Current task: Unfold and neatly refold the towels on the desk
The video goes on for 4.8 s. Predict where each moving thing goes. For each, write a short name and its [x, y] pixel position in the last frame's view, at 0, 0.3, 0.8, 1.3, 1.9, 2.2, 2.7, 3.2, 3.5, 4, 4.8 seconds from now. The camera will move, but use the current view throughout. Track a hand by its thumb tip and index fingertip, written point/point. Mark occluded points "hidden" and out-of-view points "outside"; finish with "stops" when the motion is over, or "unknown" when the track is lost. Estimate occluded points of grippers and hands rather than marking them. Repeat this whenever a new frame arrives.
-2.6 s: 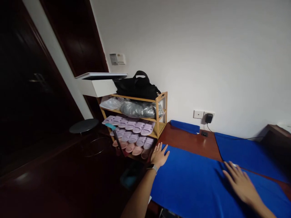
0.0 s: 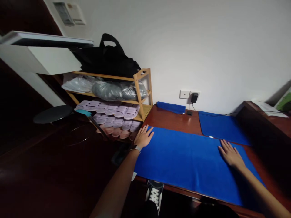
right hand: [219, 147]/[221, 140] [233, 148]/[235, 143] [233, 148]/[236, 144] [165, 142]/[167, 134] [232, 149]/[236, 143] [232, 148]/[234, 143] [219, 145]/[222, 139] [173, 145]/[177, 137] [225, 156]/[227, 148] [235, 157]/[237, 149] [168, 159]/[172, 148]

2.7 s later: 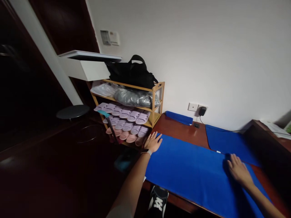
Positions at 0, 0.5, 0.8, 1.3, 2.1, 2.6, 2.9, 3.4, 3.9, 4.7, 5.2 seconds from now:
right hand: [227, 161]/[229, 155] [181, 154]/[184, 147] [233, 173]/[235, 165] [243, 176]/[245, 168] [176, 166]/[180, 157] [266, 217]/[256, 202] [265, 188]/[260, 182] [250, 168]/[244, 162] [251, 167]/[244, 160] [251, 165]/[243, 160] [250, 161]/[244, 161]

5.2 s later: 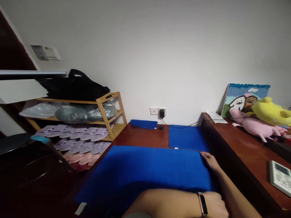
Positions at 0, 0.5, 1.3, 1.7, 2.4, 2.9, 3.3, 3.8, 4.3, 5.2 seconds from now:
blue towel: [154, 178] [149, 172] [117, 184] [119, 186] [104, 185] [87, 168] outside [147, 214] outside [129, 176]
left hand: outside/[218, 217] [213, 215]/[209, 214] outside/[67, 213] outside/[72, 212] [49, 210]/[56, 209] [8, 163]/[31, 151] [45, 168]/[58, 161] [87, 162]/[97, 152] [104, 198]/[117, 178] [94, 194]/[99, 195]
right hand: [201, 152]/[199, 154] [189, 140]/[189, 140] [110, 150]/[110, 151] [112, 152]/[112, 152] [109, 141]/[112, 141] [137, 136]/[144, 132] [182, 154]/[177, 146] [224, 169]/[213, 157] [232, 147]/[227, 135] [150, 211]/[153, 190]

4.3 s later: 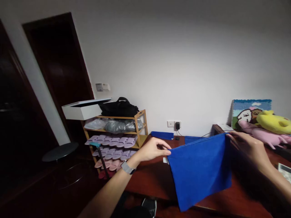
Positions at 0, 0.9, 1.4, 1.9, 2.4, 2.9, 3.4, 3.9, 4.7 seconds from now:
blue towel: [201, 170] [161, 170] [165, 172] stops
left hand: [173, 153]/[172, 150] [138, 182]/[140, 184] [137, 187]/[140, 187] [177, 181]/[179, 172] [149, 180]/[148, 170] [148, 181]/[147, 171] [179, 170]/[178, 162] [153, 164]/[150, 158] [161, 159]/[158, 153]
right hand: [229, 138]/[228, 134] [179, 198]/[179, 185] [183, 193]/[185, 181] [180, 184]/[183, 175] [180, 185]/[184, 175] [180, 169]/[183, 163] [181, 170]/[184, 163] [181, 170]/[184, 163] [179, 159]/[182, 154]

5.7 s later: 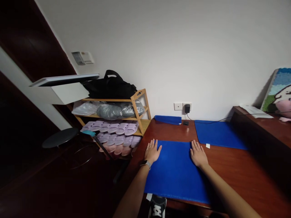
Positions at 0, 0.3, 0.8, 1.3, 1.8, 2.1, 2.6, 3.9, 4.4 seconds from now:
left hand: [161, 146]/[157, 140] [161, 143]/[157, 138] [181, 150]/[178, 143] [162, 147]/[157, 140] [161, 146]/[157, 140] [190, 156]/[187, 147] [161, 158]/[157, 149] [196, 184]/[191, 167] [171, 202]/[173, 178]
right hand: [191, 149]/[192, 142] [190, 150]/[192, 143] [191, 150]/[193, 144] [191, 150]/[193, 143] [192, 155]/[194, 148] [193, 156]/[194, 148] [192, 156]/[194, 148] [196, 178]/[197, 166] [197, 181]/[199, 168]

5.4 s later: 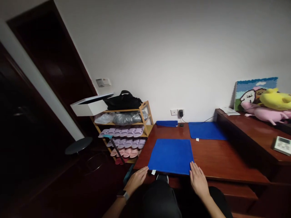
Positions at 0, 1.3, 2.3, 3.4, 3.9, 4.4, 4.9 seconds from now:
left hand: [146, 172]/[151, 168] [160, 161]/[157, 155] [159, 150]/[156, 146] [174, 142]/[173, 139] [162, 142]/[161, 138] [180, 142]/[179, 139] [163, 144]/[161, 140]
right hand: [190, 171]/[190, 163] [187, 153]/[188, 148] [187, 153]/[188, 147] [185, 143]/[187, 139] stops

